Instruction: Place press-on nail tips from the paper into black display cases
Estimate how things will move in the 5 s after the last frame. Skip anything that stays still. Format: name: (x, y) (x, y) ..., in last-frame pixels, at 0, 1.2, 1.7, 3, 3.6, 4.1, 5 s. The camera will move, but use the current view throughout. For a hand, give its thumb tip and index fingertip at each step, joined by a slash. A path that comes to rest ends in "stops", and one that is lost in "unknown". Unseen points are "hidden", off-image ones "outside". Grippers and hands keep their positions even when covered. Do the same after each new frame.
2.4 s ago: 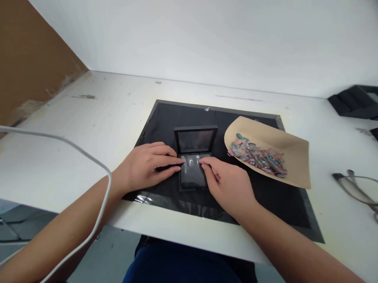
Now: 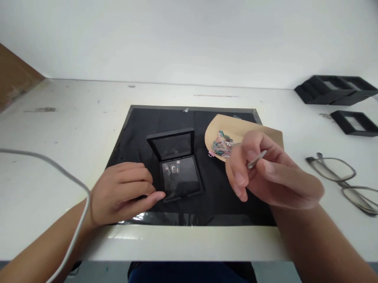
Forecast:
left hand: (160, 190)/(153, 195) (160, 192)/(151, 194) (157, 187)/(168, 187) (155, 185)/(166, 186) stops
right hand: (258, 163)/(257, 164) (253, 138)/(246, 130) (232, 155)/(231, 137) (271, 145)/(249, 130) (230, 150)/(225, 146) (236, 145)/(235, 149) (241, 143)/(237, 144)

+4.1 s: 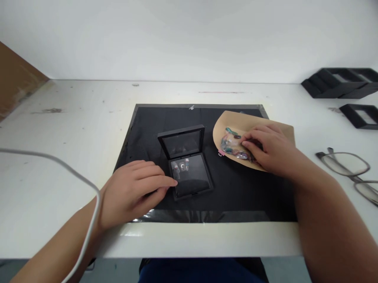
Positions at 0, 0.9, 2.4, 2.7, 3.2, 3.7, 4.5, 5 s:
silver glitter press-on nail tip: hidden (245, 137) (224, 197) (218, 197) (206, 221) (209, 211) (214, 196) (220, 181)
left hand: (164, 184)/(176, 184) (163, 184)/(176, 185) (233, 206)/(231, 184) (226, 204)/(222, 185) (230, 242)/(202, 218) unknown
right hand: (245, 141)/(242, 145) (251, 138)/(247, 139) (230, 187)/(231, 167) (225, 186)/(223, 169) (224, 173)/(219, 170) (225, 170)/(221, 163) (212, 191)/(211, 189) (215, 187)/(213, 165)

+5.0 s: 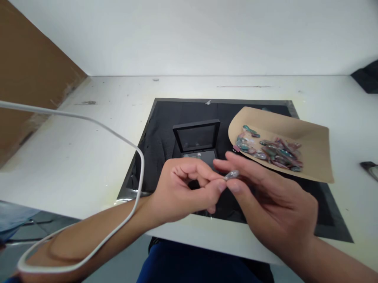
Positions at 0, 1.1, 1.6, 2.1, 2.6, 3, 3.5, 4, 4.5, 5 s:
silver glitter press-on nail tip: (232, 175) (219, 197) (219, 177) (217, 165) (206, 158) stops
silver jeweled press-on nail tip: hidden hidden hidden hidden hidden hidden hidden hidden (276, 140) (344, 150)
left hand: (229, 185)/(221, 194) (226, 183)/(219, 195) (222, 168)/(211, 190) (176, 135)/(197, 164) (170, 158)/(193, 187) (176, 161)/(201, 179) (213, 184)/(192, 194) (217, 187)/(196, 193) (216, 193)/(199, 197) (217, 195)/(199, 199)
right hand: (226, 182)/(225, 160) (219, 195)/(200, 171) (218, 183)/(216, 164) (218, 172)/(211, 159) (207, 164)/(206, 151) (210, 168)/(206, 167) (278, 137)/(276, 132) (262, 154)/(257, 152) (271, 148)/(275, 152) (343, 133)/(342, 161)

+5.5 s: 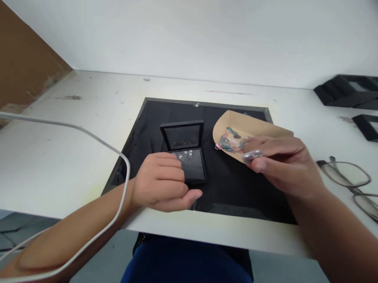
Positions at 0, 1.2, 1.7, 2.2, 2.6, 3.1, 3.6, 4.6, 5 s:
silver jeweled press-on nail tip: (253, 156) (213, 188) (224, 187) (201, 164) (196, 160) (197, 161) (192, 165) (196, 156) (195, 156)
left hand: (197, 190)/(179, 196) (210, 198)/(208, 184) (212, 214)/(203, 197) (212, 228)/(192, 210) (213, 220)/(182, 211) (205, 203)/(178, 208) (207, 203)/(180, 210) (211, 209)/(191, 209) (213, 210)/(194, 208)
right hand: (250, 162)/(251, 165) (215, 184)/(216, 197) (229, 180)/(223, 196) (200, 160)/(205, 170) (197, 161)/(198, 163) (198, 159)/(199, 168) (200, 166)/(195, 171) (198, 160)/(197, 153) (200, 160)/(197, 158)

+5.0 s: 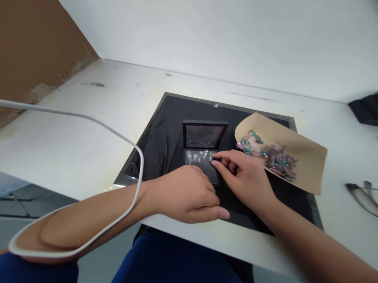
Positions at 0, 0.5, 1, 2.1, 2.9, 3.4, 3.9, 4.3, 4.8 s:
pale translucent press-on nail tip: hidden hidden hidden hidden (278, 144) (276, 132) (279, 149) (281, 184) (235, 203)
left hand: (228, 217)/(204, 211) (228, 219)/(206, 211) (226, 218)/(204, 210) (223, 216)/(212, 211) (225, 215)/(219, 215) (225, 220)/(218, 214) (227, 224)/(218, 216) (225, 195)/(234, 189) (223, 202)/(230, 204)
right hand: (216, 162)/(213, 159) (213, 165)/(210, 157) (214, 167)/(211, 157) (275, 138)/(279, 131) (279, 140)/(276, 137) (279, 135)/(276, 128) (282, 153)/(292, 151) (277, 173)/(282, 176) (239, 209)/(237, 213)

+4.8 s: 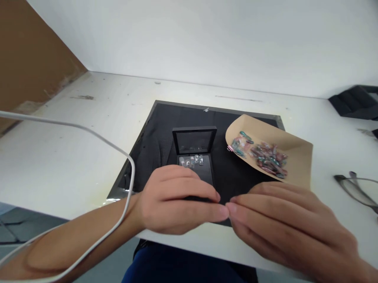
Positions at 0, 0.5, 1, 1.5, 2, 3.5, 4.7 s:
pale translucent press-on nail tip: (227, 208) (221, 229) (211, 209) (221, 171) (201, 171) hidden (194, 178)
left hand: (216, 209)/(222, 211) (225, 216)/(217, 223) (212, 204)/(212, 207) (171, 184)/(171, 184) (179, 181)/(186, 174) (290, 259)/(270, 201) unknown
right hand: (232, 214)/(230, 219) (218, 242)/(211, 232) (226, 223)/(219, 223) (236, 177)/(234, 174) (229, 182)/(218, 177) (252, 153)/(242, 148) (256, 152)/(249, 141)

